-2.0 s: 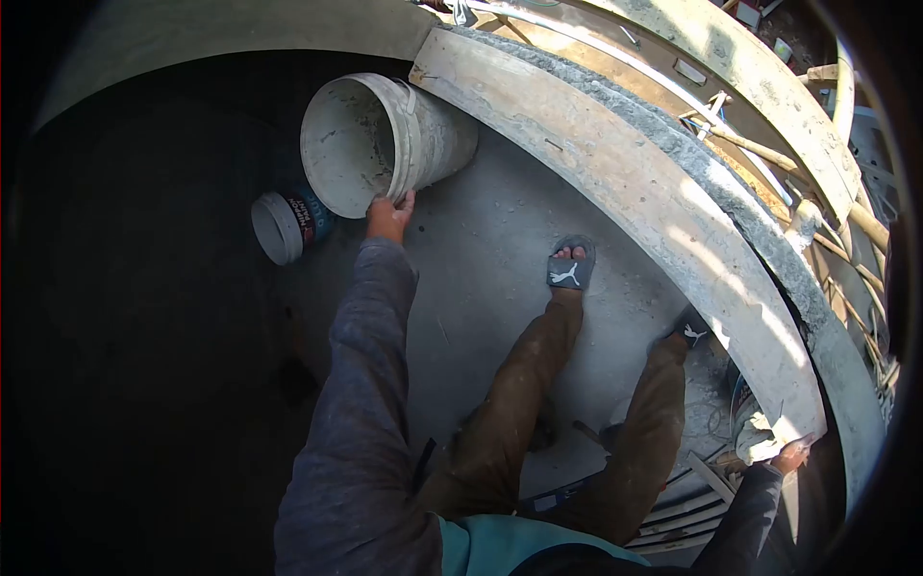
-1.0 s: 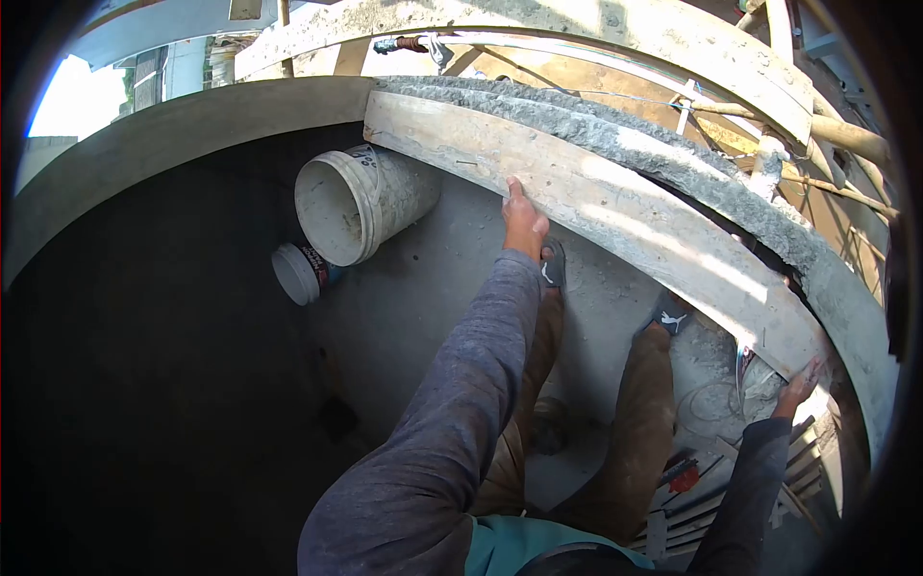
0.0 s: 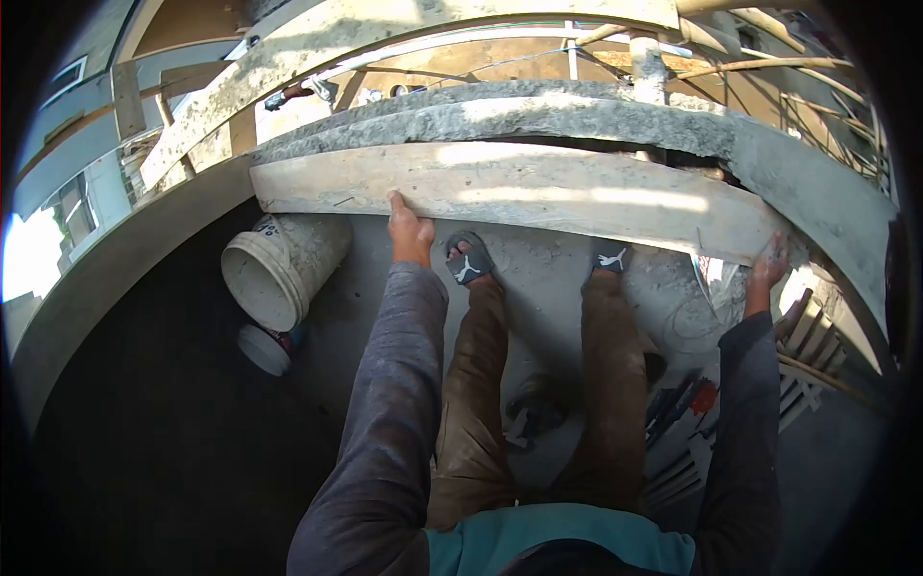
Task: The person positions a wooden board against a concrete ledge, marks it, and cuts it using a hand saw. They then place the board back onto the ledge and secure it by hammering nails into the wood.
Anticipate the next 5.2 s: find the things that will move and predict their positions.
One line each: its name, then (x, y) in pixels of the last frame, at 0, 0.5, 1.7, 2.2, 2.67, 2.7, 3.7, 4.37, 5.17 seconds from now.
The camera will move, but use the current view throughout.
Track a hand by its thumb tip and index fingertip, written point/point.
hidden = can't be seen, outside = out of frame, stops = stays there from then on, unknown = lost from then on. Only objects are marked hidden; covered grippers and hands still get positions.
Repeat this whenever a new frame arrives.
long wooden board: (526, 187) (573, 192) (532, 171) (532, 171) (532, 171) (532, 171) (532, 171) hidden hidden
left hand: (388, 190)/(406, 190) (426, 198)/(421, 194) (511, 381)/(493, 356) (469, 550)/(457, 524) (469, 572)/(467, 553) (467, 571)/(467, 553) outside outside outside
right hand: (778, 227)/(778, 241) (770, 226)/(777, 232) (664, 426)/(675, 402) (695, 499)/(707, 470) (687, 466)/(705, 437) (684, 463)/(698, 436) (443, 443)/(457, 418) (259, 401)/(262, 387) (324, 460)/(323, 448)

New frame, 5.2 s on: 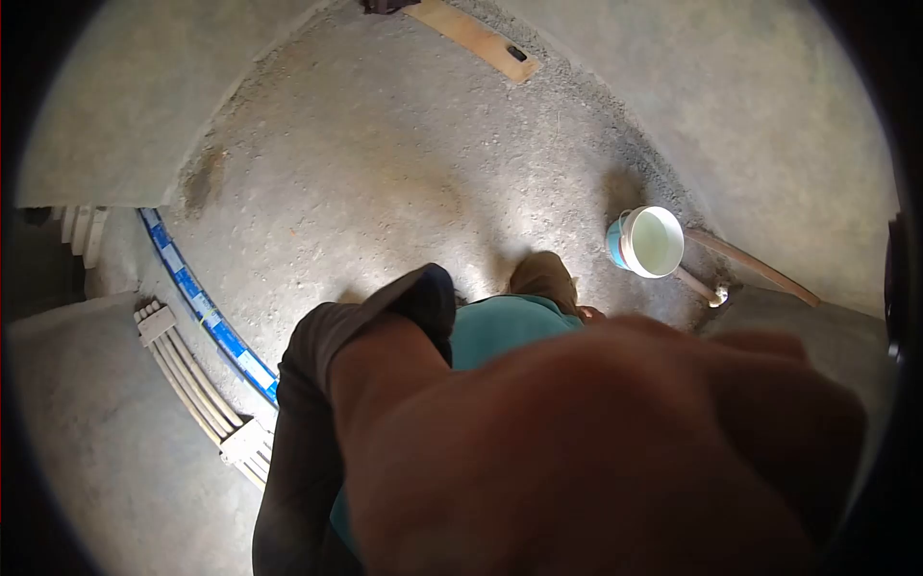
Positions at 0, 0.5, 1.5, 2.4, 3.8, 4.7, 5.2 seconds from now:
dark maroon backpack: (387, 6) (387, 6) (387, 6) (387, 6) outside outside outside
right hand: (573, 306)/(577, 305) (562, 148)/(569, 154) (447, 34)/(461, 41) outside outside outside outside

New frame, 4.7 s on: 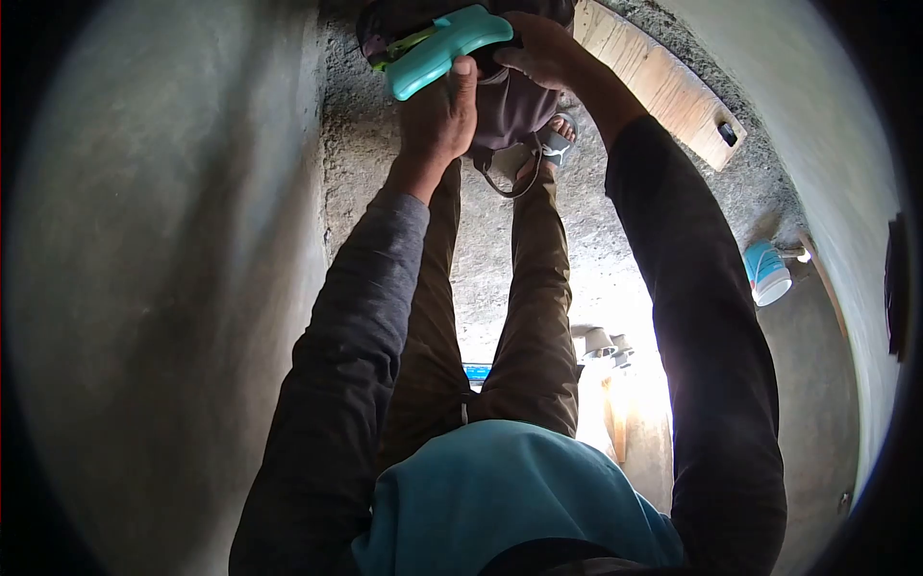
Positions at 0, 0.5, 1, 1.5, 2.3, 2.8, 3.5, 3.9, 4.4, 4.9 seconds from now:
hand saw with wooden handle: hidden hidden hidden hidden hidden (639, 190) (703, 479) (708, 466) (674, 456) (654, 417)
dark maroon backpack: (490, 72) (490, 70) (505, 61) (505, 59) (537, 31) (577, 58) (690, 549) hidden hidden hidden
teal-handled tool: (444, 49) (465, 46) (493, 40) (512, 37) (517, 18) (603, 69) (693, 561) hidden hidden hidden
left hand: (481, 62)/(467, 49) (491, 51)/(489, 59) (495, 62)/(486, 71) (511, 63)/(495, 59) (483, 32)/(469, 46) (522, 52)/(476, 50) (709, 440)/(726, 440) (708, 468)/(709, 462) (682, 457)/(677, 451) (696, 417)/(699, 412)
right hand: (502, 49)/(504, 30) (578, 28)/(582, 19) (543, 126)/(547, 109) (557, 115)/(570, 108) (511, 83)/(512, 90) (661, 287)/(623, 306) (696, 513)/(682, 509) (670, 460)/(672, 451) (665, 466)/(664, 460) (654, 421)/(651, 420)

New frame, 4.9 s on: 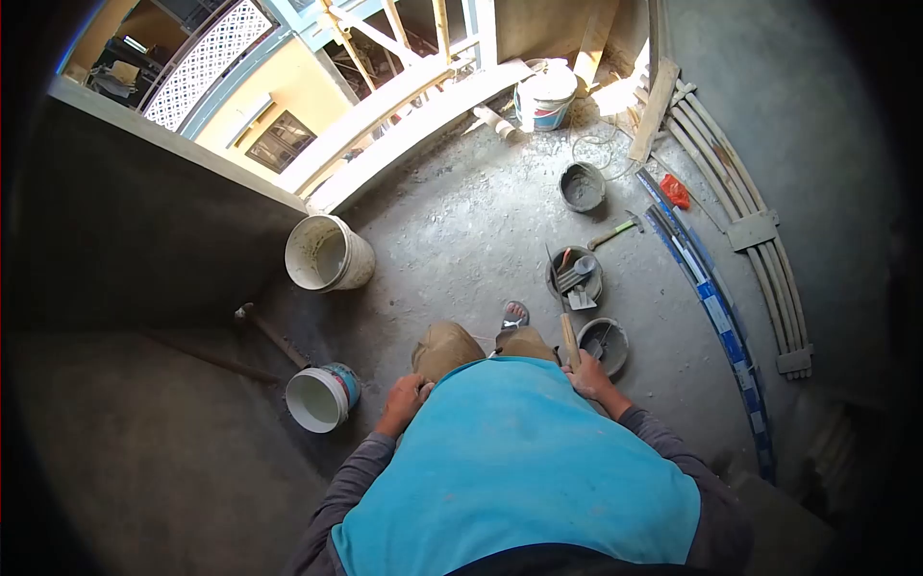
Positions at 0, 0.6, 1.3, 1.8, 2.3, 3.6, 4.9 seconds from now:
long wooden board: (412, 130) (412, 130) (447, 129) (454, 145) (457, 143) (441, 138) (354, 246)
hand saw with wooden handle: (564, 320) (538, 131) (516, 61) (522, 77) (517, 74) (527, 52) (423, 88)
left hand: (431, 378)/(424, 382) (445, 138)/(438, 157) (478, 59)/(473, 58) (490, 67)/(485, 76) (493, 66)/(488, 77) (498, 52)/(488, 66) (362, 140)/(355, 162)
right hand: (566, 369)/(574, 356) (545, 164)/(561, 163) (534, 70)/(536, 68) (534, 83)/(537, 84) (528, 77)/(533, 80) (545, 61)/(550, 61) (446, 114)/(448, 111)

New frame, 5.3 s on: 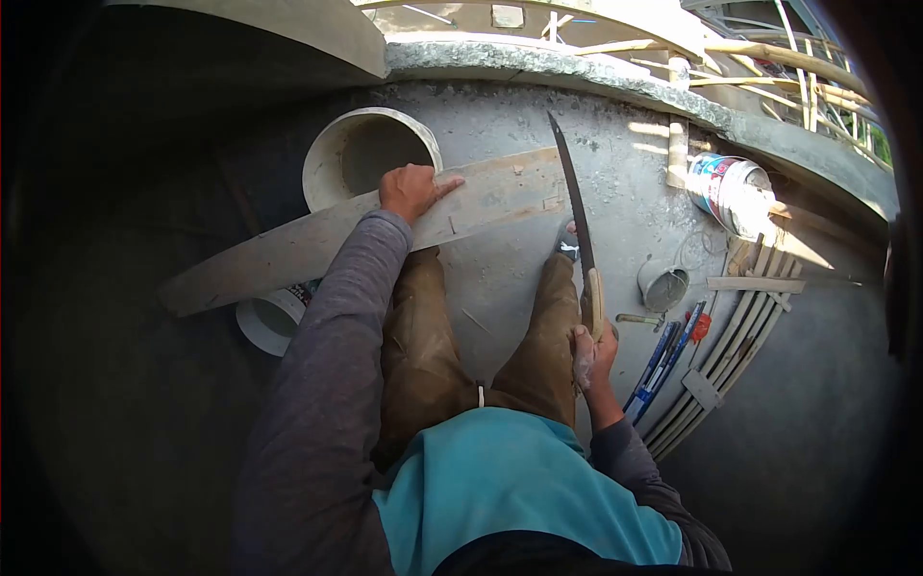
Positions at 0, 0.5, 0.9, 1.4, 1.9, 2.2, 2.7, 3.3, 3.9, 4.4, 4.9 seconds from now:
long wooden board: (361, 230) (390, 197) (387, 199) (385, 199) (388, 195) (390, 194) (401, 191) (402, 192) (394, 191) (380, 194) (498, 189)
hand saw with wooden handle: (584, 238) (499, 234) (501, 219) (484, 225) (483, 188) (479, 179) (481, 182) (488, 216) (476, 166) stops
left hand: (462, 177)/(426, 181) (429, 172)/(402, 157) (458, 153)/(458, 141) (468, 159)/(453, 159) (469, 161)/(452, 162) (463, 162)/(453, 161) (467, 160)/(453, 161) (460, 159)/(450, 161) (463, 155)/(452, 158) (460, 160)/(452, 156) (370, 406)/(345, 415)
right hand: (578, 324)/(584, 307) (495, 298)/(511, 279) (500, 286)/(516, 266) (486, 289)/(506, 266) (485, 244)/(505, 219) (479, 231)/(498, 207) (478, 239)/(499, 213) (489, 275)/(510, 254) (477, 221)/(496, 197) stops

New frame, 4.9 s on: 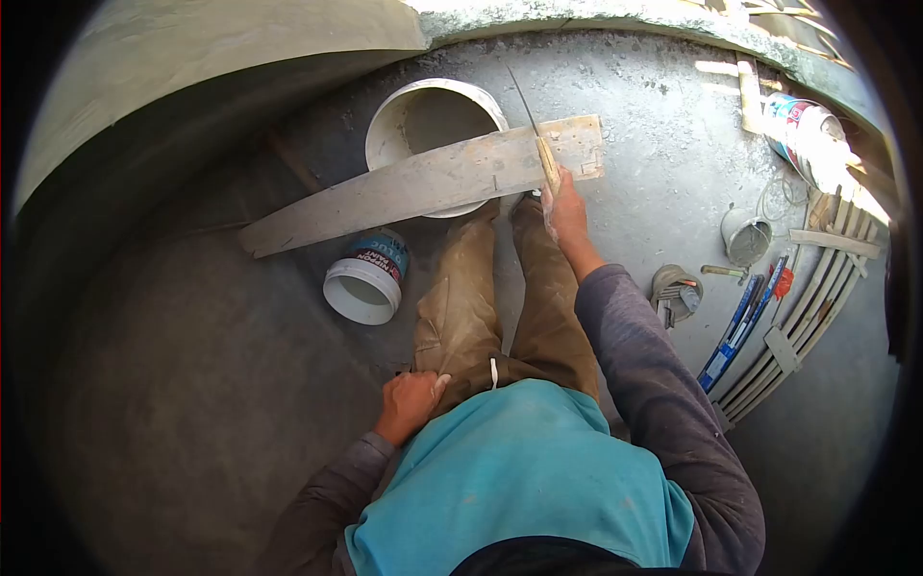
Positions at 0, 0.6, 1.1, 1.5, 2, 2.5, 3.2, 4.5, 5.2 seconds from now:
hand saw with wooden handle: (537, 132) (539, 131) (542, 133) (540, 132) (549, 137) (563, 180) (564, 158) (561, 161) (550, 160)
left hand: (452, 379)/(428, 387) (445, 544)/(424, 530) (550, 519)/(524, 503) (520, 100)/(517, 90) (528, 90)/(527, 82) (559, 127)/(537, 113) (580, 199)/(551, 163) (526, 115)/(519, 110) (519, 124)/(512, 116)
right hand: (544, 183)/(559, 162) (546, 174)/(559, 155) (545, 176)/(560, 155) (543, 186)/(562, 158) (551, 198)/(572, 168) (564, 224)/(586, 196) (568, 233)/(583, 209) (559, 221)/(581, 194) (549, 223)/(571, 193)

